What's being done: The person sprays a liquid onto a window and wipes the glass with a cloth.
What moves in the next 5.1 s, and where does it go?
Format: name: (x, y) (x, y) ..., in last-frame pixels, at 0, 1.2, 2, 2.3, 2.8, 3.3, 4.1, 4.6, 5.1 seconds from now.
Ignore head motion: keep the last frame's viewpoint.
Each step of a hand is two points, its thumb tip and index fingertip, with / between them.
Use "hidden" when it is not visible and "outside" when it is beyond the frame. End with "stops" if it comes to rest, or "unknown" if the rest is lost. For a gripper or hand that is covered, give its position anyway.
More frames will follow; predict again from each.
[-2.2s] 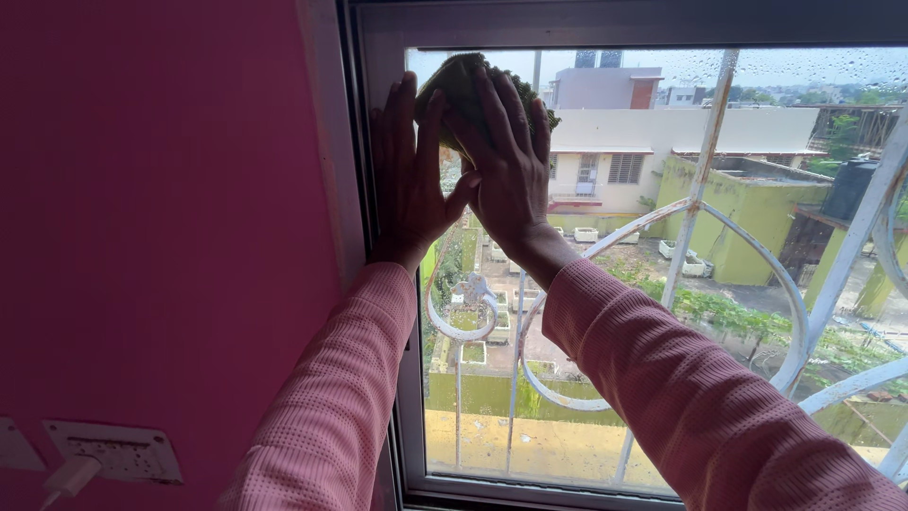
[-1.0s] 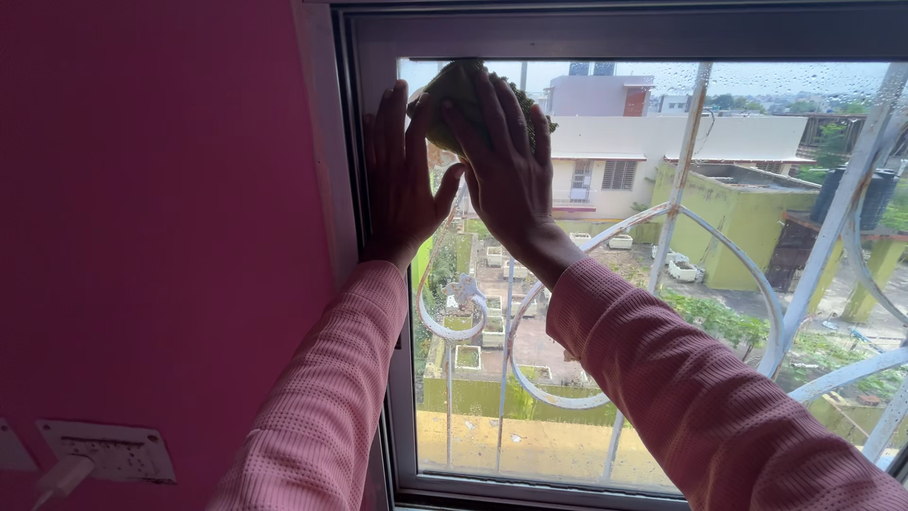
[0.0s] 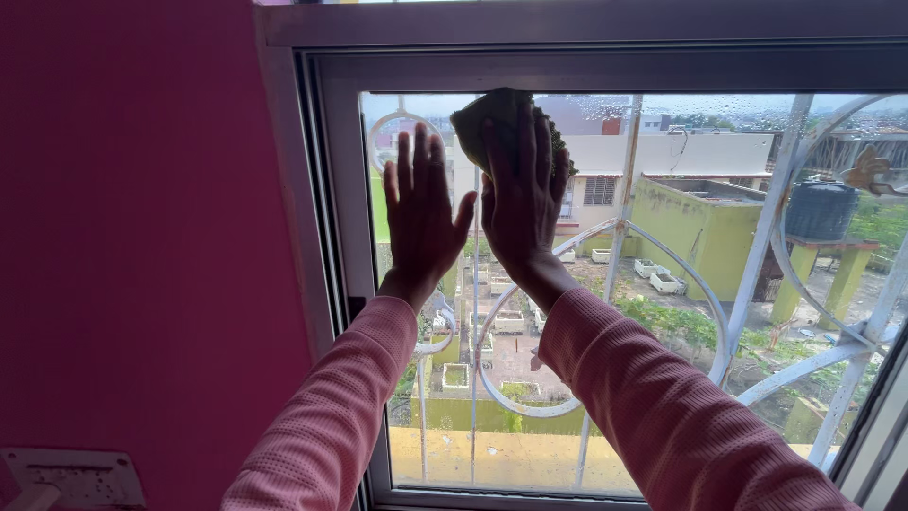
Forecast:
folded green cloth: (509, 136) (591, 125) (655, 122) (606, 130) (596, 127) (643, 122) (589, 133) (569, 137) (633, 127)
left hand: (472, 187)/(428, 134) (560, 195)/(536, 136) (498, 191)/(465, 138) (543, 192)/(514, 135) (530, 192)/(524, 130) (448, 187)/(434, 131) (498, 183)/(480, 128) (510, 188)/(496, 130) (481, 188)/(461, 132)
right hand: (485, 166)/(488, 122) (565, 156)/(579, 124) (621, 157)/(654, 118) (577, 168)/(603, 126) (574, 167)/(580, 127) (624, 156)/(634, 117) (564, 172)/(579, 127) (560, 175)/(560, 135) (599, 166)/(628, 121)

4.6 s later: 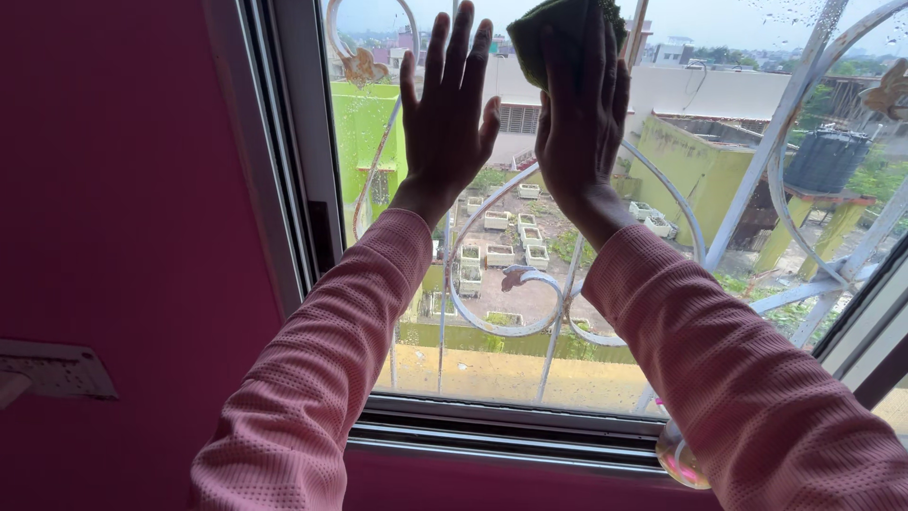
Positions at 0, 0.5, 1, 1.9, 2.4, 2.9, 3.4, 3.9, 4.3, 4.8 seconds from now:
folded green cloth: (565, 40) (636, 33) (574, 43) (634, 51) (552, 69) (548, 78) (605, 63) (524, 68) (573, 62) (526, 72)
left hand: (495, 97)/(482, 22) (464, 96)/(443, 22) (485, 113)/(478, 35) (486, 119)/(470, 44) (506, 124)/(476, 48) (500, 132)/(478, 58) (450, 129)/(426, 58) (483, 125)/(460, 54) (455, 124)/(430, 52) (487, 128)/(459, 52)
right hand: (551, 86)/(553, 36) (594, 79)/(631, 24) (557, 82)/(551, 39) (606, 95)/(621, 41) (534, 110)/(545, 48) (530, 121)/(525, 64) (580, 101)/(591, 51) (502, 121)/(509, 51) (559, 101)/(561, 48) (514, 115)/(511, 58)

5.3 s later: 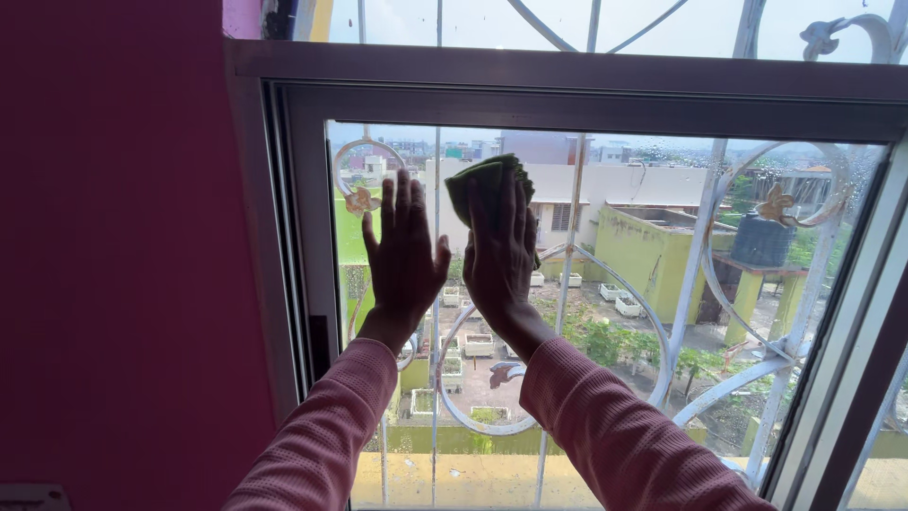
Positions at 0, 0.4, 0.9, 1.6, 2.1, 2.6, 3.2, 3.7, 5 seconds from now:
folded green cloth: (490, 194) (509, 192) (435, 184) (464, 190) (452, 181) (444, 196) (490, 175) (511, 176) (505, 176)
left hand: (439, 235)/(407, 179) (418, 239)/(392, 183) (410, 236)/(382, 183) (438, 251)/(425, 188) (430, 239)/(410, 176) (425, 253)/(401, 191) (419, 237)/(393, 177) (447, 238)/(429, 175) (469, 234)/(452, 168)
right hand: (483, 225)/(477, 181) (491, 222)/(500, 178) (428, 227)/(416, 173) (454, 235)/(455, 171) (439, 221)/(436, 164) (433, 232)/(426, 176) (479, 211)/(477, 158) (499, 212)/(498, 163) (498, 214)/(491, 165)

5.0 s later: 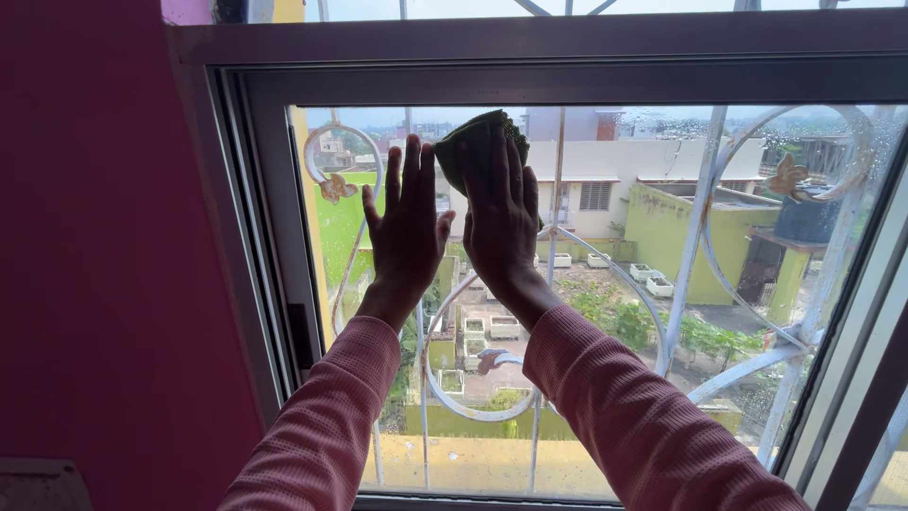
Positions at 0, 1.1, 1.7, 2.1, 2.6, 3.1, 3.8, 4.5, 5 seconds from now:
folded green cloth: (482, 156) (479, 165) (491, 168) (508, 153) (497, 166) (503, 167) (526, 164) (504, 182) (515, 171)
left hand: (452, 218)/(426, 149) (446, 222)/(425, 154) (458, 220)/(435, 157) (460, 228)/(426, 157) (467, 229)/(432, 161) (469, 234)/(436, 165) (468, 240)/(439, 169) stops
right hand: (479, 196)/(464, 145) (479, 204)/(463, 152) (493, 203)/(474, 156) (511, 193)/(499, 145) (502, 205)/(489, 151) (506, 202)/(494, 155) (516, 202)/(511, 154) (499, 219)/(489, 171) (511, 210)/(502, 159)

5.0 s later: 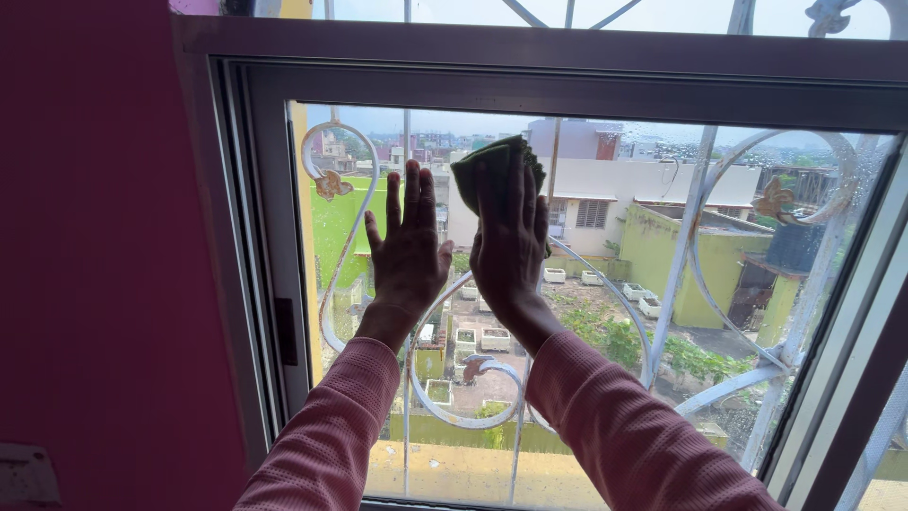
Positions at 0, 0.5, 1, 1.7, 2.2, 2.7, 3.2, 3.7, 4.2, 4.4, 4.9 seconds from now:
folded green cloth: (498, 179) (498, 169) (486, 163) (532, 164) (551, 162) (566, 160) (557, 161) (553, 163) (567, 164) stops
left hand: (452, 246)/(425, 172) (442, 250)/(417, 171) (444, 251)/(416, 170) (459, 242)/(420, 163) (488, 238)/(462, 161) (499, 234)/(473, 157) (501, 232)/(480, 157) (528, 218)/(508, 150) (544, 215)/(519, 150) (524, 231)/(509, 153) (551, 214)/(527, 150)
right hand: (493, 217)/(485, 166) (489, 208)/(490, 155) (483, 196)/(474, 151) (516, 197)/(519, 156) (536, 195)/(540, 154) (550, 193)/(562, 150) (549, 197)/(559, 153) (542, 199)/(551, 153) (547, 198)/(565, 151) (563, 199)/(579, 152) (553, 198)/(564, 153)

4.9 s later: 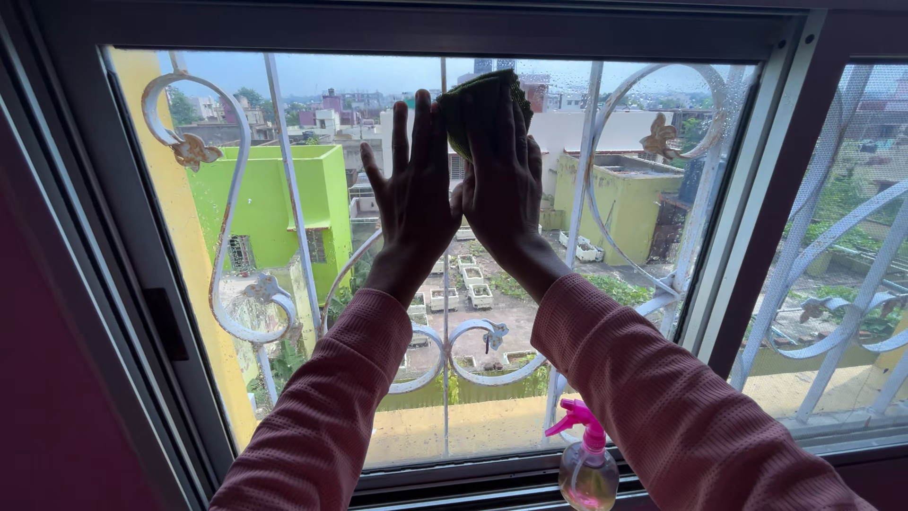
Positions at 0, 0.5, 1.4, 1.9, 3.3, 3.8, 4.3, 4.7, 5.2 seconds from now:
folded green cloth: (484, 115) (517, 111) (521, 110) (524, 109) (491, 115) (456, 123) (442, 131) (434, 132) (451, 124)
left hand: (474, 168)/(438, 99) (454, 197)/(421, 111) (462, 182)/(423, 105) (485, 183)/(460, 103) (465, 167)/(437, 108) (435, 178)/(400, 116) (411, 181)/(382, 118) (414, 179)/(381, 117) (416, 189)/(372, 116)
right hand: (474, 151)/(477, 101) (497, 151)/(505, 99) (503, 156)/(519, 101) (505, 154)/(520, 102) (471, 157)/(477, 106) (439, 160)/(439, 113) (429, 173)/(425, 120) (424, 169)/(414, 119) (438, 169)/(438, 117)

